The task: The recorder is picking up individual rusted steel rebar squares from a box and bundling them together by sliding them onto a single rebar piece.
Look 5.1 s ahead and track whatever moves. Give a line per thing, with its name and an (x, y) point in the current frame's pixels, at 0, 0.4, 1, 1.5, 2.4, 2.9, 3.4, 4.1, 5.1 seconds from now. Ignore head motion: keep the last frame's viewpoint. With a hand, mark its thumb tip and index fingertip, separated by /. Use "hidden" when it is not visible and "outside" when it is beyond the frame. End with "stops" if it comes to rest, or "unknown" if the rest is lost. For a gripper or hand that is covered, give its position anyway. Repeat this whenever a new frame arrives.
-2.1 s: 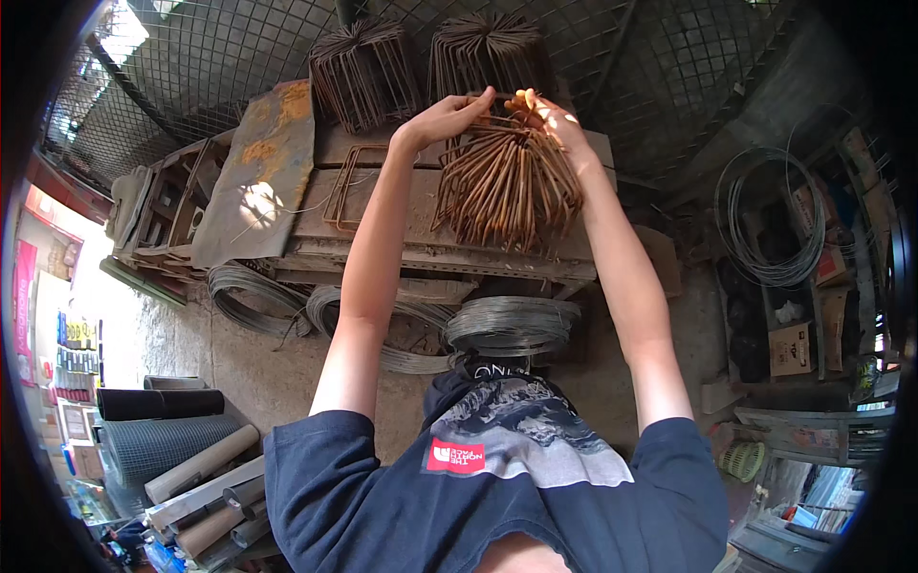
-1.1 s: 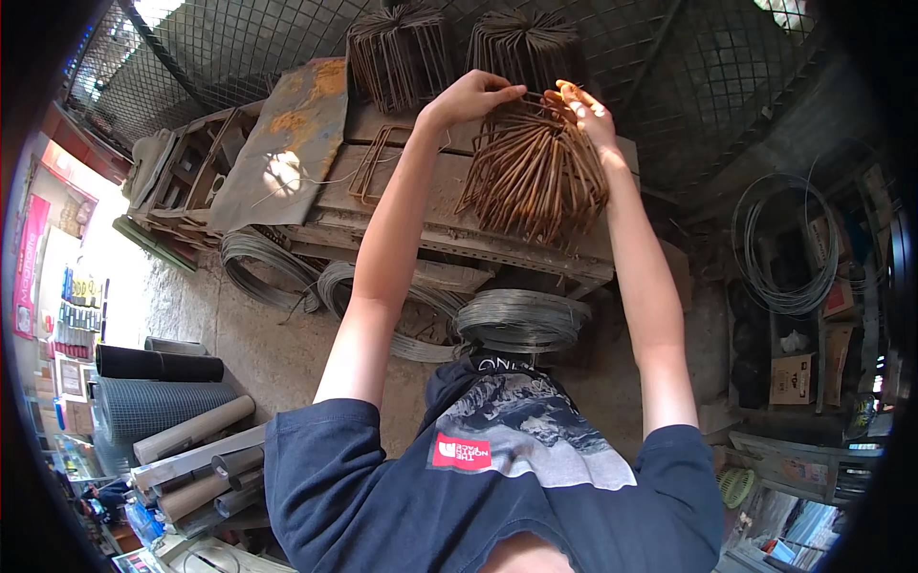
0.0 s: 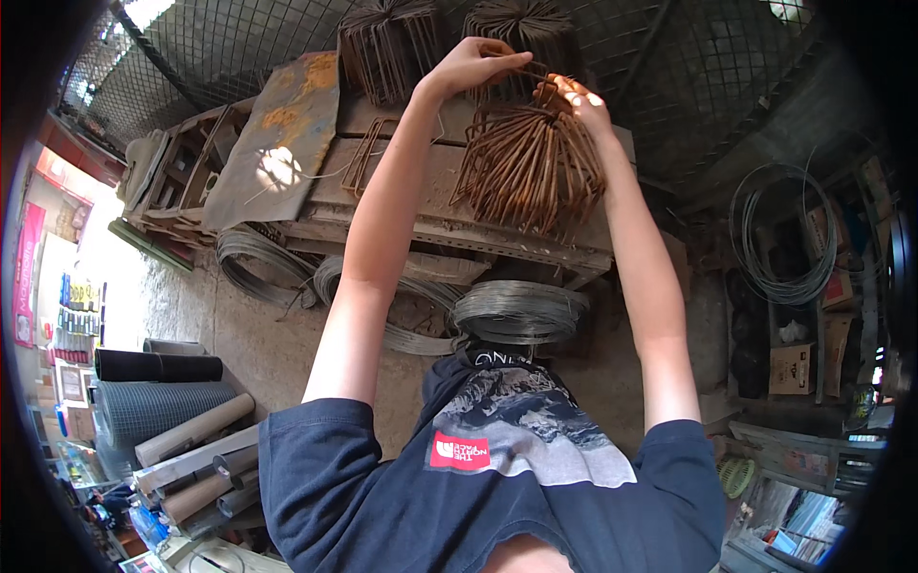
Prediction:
bundle of rusted rebar squares: (531, 166) (537, 165) (548, 176) (548, 177) (546, 183) (545, 185) (548, 186) (554, 188) (537, 176)
rusted rebar square: (516, 83) (522, 81) (552, 87) (547, 101) (542, 99) (537, 102) (542, 104) (531, 119) (520, 106)
left hand: (531, 61)/(517, 70) (528, 69)/(505, 75) (561, 75)/(545, 66) (549, 88)/(538, 90) (538, 75)/(525, 87) (527, 78)/(518, 98) (533, 89)/(535, 100) (448, 119)/(427, 115) (423, 158)/(404, 154)
right hand: (558, 81)/(547, 77) (566, 82)/(554, 78) (577, 87)/(568, 85) (581, 89)/(570, 88) (585, 101)/(575, 96) (582, 105)/(571, 100) (587, 98)/(575, 95) (592, 102)/(582, 99) (574, 100)/(564, 94)

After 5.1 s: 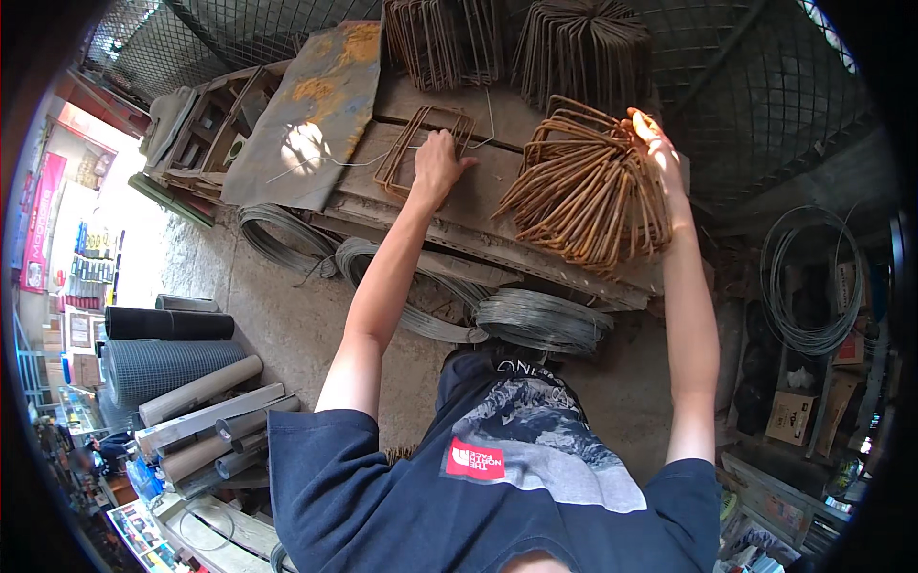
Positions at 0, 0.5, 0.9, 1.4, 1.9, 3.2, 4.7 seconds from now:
rusted rebar square: (423, 152) (412, 144) (401, 134) (431, 141) (413, 112) (647, 80) (618, 114)
left hand: (466, 152)/(446, 145) (436, 132)/(430, 131) (417, 110)/(407, 109) (440, 113)/(438, 113) (426, 74)/(415, 77) (610, 34)/(599, 63) (592, 90)/(566, 95)

